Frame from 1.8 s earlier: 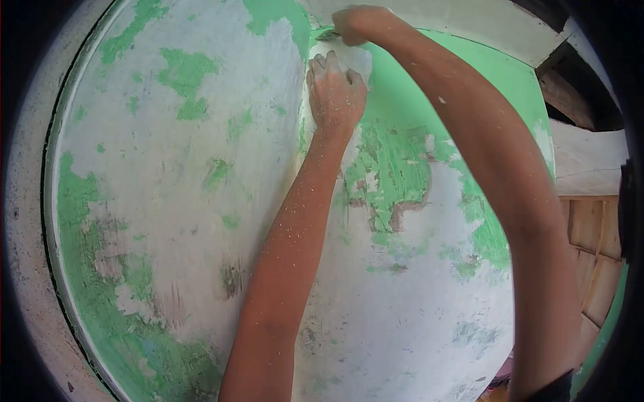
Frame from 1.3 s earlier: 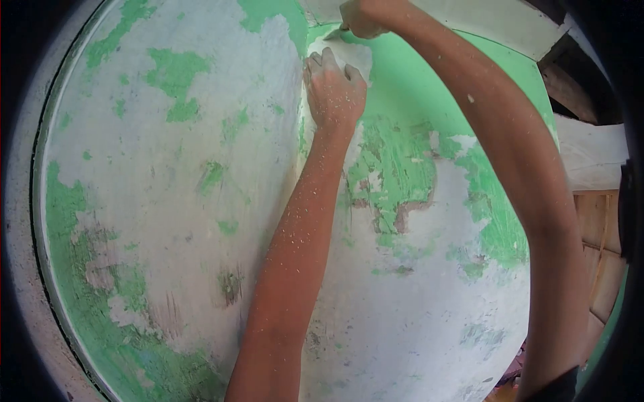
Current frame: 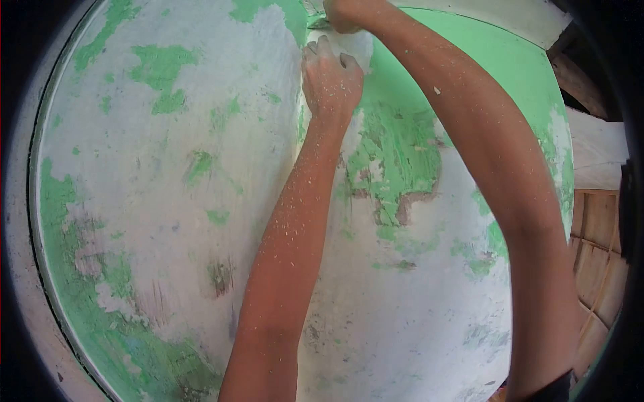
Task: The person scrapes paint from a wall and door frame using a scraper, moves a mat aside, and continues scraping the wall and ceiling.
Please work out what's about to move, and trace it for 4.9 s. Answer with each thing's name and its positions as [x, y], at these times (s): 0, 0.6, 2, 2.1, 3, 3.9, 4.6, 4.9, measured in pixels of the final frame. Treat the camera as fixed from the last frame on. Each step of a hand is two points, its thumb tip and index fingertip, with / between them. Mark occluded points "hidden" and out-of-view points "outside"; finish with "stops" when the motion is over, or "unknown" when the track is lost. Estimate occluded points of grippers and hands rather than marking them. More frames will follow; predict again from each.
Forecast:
metal paint scraper with dark patterned handle: [322, 24] outside hidden hidden hidden outside outside outside
left hand: [344, 53]/[323, 36] outside unknown
right hand: [337, 24]/[346, 18] outside outside outside outside outside outside outside

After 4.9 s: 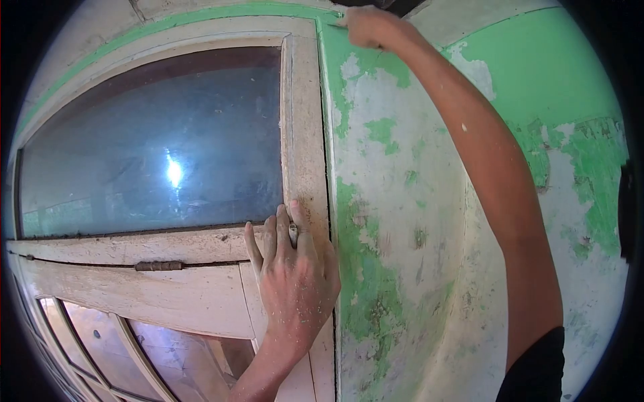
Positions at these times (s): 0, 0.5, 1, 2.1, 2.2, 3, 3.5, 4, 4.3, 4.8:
metal paint scraper with dark patterned handle: [342, 27] [336, 23] [333, 33] hidden hidden [337, 45] [333, 62] [329, 39] [327, 32] [328, 66]
right hand: [371, 37]/[348, 30] [364, 30]/[358, 26] [362, 36]/[352, 32] [340, 28]/[342, 21] [345, 35]/[345, 26] [352, 36]/[355, 36] [355, 57]/[350, 55] [349, 38]/[353, 38] [340, 30]/[348, 32] [352, 62]/[352, 61]

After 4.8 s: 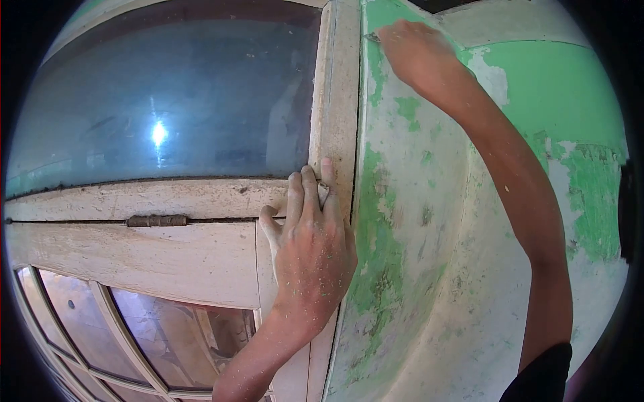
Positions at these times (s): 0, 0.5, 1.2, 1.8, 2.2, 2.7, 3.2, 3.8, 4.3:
metal paint scraper with dark patterned handle: [373, 37] [378, 33] [381, 52] [391, 64] [396, 69] [416, 110] [415, 106] [417, 96] [423, 69]
right hand: [399, 40]/[397, 39] [406, 42]/[401, 39] [410, 67]/[406, 64] [419, 79]/[411, 75] [418, 84]/[415, 75] [408, 86]/[384, 61] [417, 90]/[387, 62] [412, 80]/[385, 58] [414, 58]/[381, 42]

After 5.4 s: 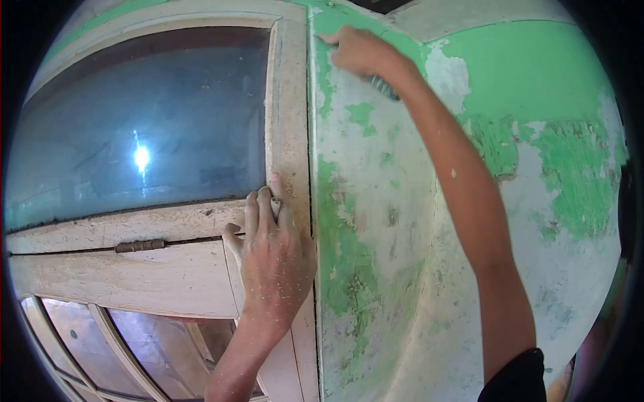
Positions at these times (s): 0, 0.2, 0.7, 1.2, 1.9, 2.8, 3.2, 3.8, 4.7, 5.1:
metal paint scraper with dark patterned handle: [362, 68] [362, 165] [404, 219] [369, 30] [384, 35] [368, 27] [358, 30] outside [350, 361] [355, 357]
left hand: [296, 232]/[273, 180] [297, 232]/[275, 177] [297, 229]/[272, 178] [303, 228]/[273, 180] [304, 233]/[274, 177] [310, 232]/[275, 177] [308, 232]/[273, 177] outside [356, 363]/[361, 357] [360, 354]/[358, 351]
right hand: [346, 55]/[320, 37] [369, 172]/[336, 131] [419, 237]/[376, 197] [375, 29]/[352, 14] [390, 34]/[364, 21] [365, 31]/[370, 31] [366, 35]/[352, 17] outside [359, 376]/[354, 361] [357, 369]/[356, 353]

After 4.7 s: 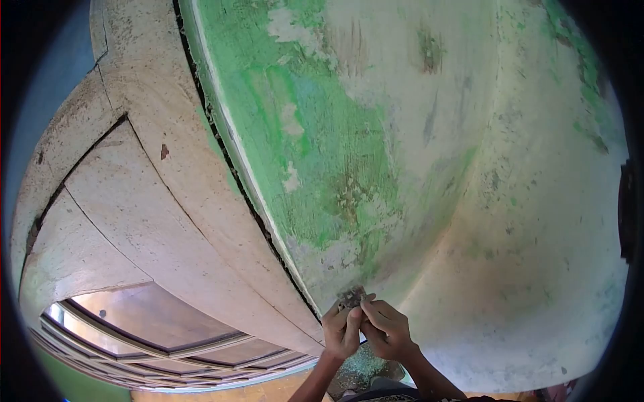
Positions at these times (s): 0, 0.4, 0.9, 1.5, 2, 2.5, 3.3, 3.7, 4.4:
metal paint scraper with dark patterned handle: [351, 301] [361, 292] [391, 304] hidden hidden hidden hidden hidden hidden
folded piece of sandpaper: hidden hidden hidden [523, 62] hidden outside outside outside outside
left hand: [359, 308]/[368, 295] [367, 292]/[365, 281] [383, 298]/[395, 305] unknown
right hand: [362, 323]/[357, 304] [362, 306]/[363, 285] [384, 318]/[374, 309] [534, 86]/[528, 60] unknown

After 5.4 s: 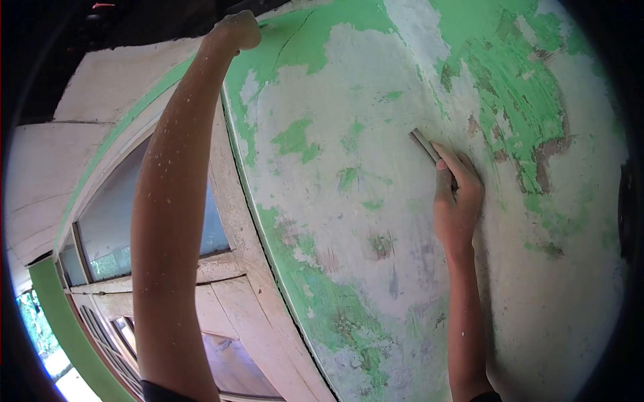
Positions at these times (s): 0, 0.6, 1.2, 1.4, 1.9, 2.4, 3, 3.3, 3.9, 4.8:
metal paint scraper with dark patterned handle: [261, 27] [278, 24] [283, 40] [285, 39] [288, 34] [291, 30] [247, 53] [245, 51] [240, 48] [194, 66]
folded piece of sandpaper: [426, 147] [425, 149] [427, 153] [427, 154] [431, 159] [430, 159] [433, 160] stops
left hand: [248, 39]/[247, 37] [268, 30]/[268, 25] [265, 47]/[266, 40] [271, 25]/[270, 20] [268, 35]/[266, 34] [281, 34]/[278, 30] [246, 71]/[247, 56] [244, 41]/[245, 39] [228, 55]/[228, 43] [204, 63]/[202, 72]
right hand: [446, 166]/[438, 145] [446, 167]/[437, 146] [447, 169]/[438, 151] [449, 172]/[437, 154] [452, 178]/[443, 155] [449, 179]/[441, 155] [451, 182]/[446, 157] stops

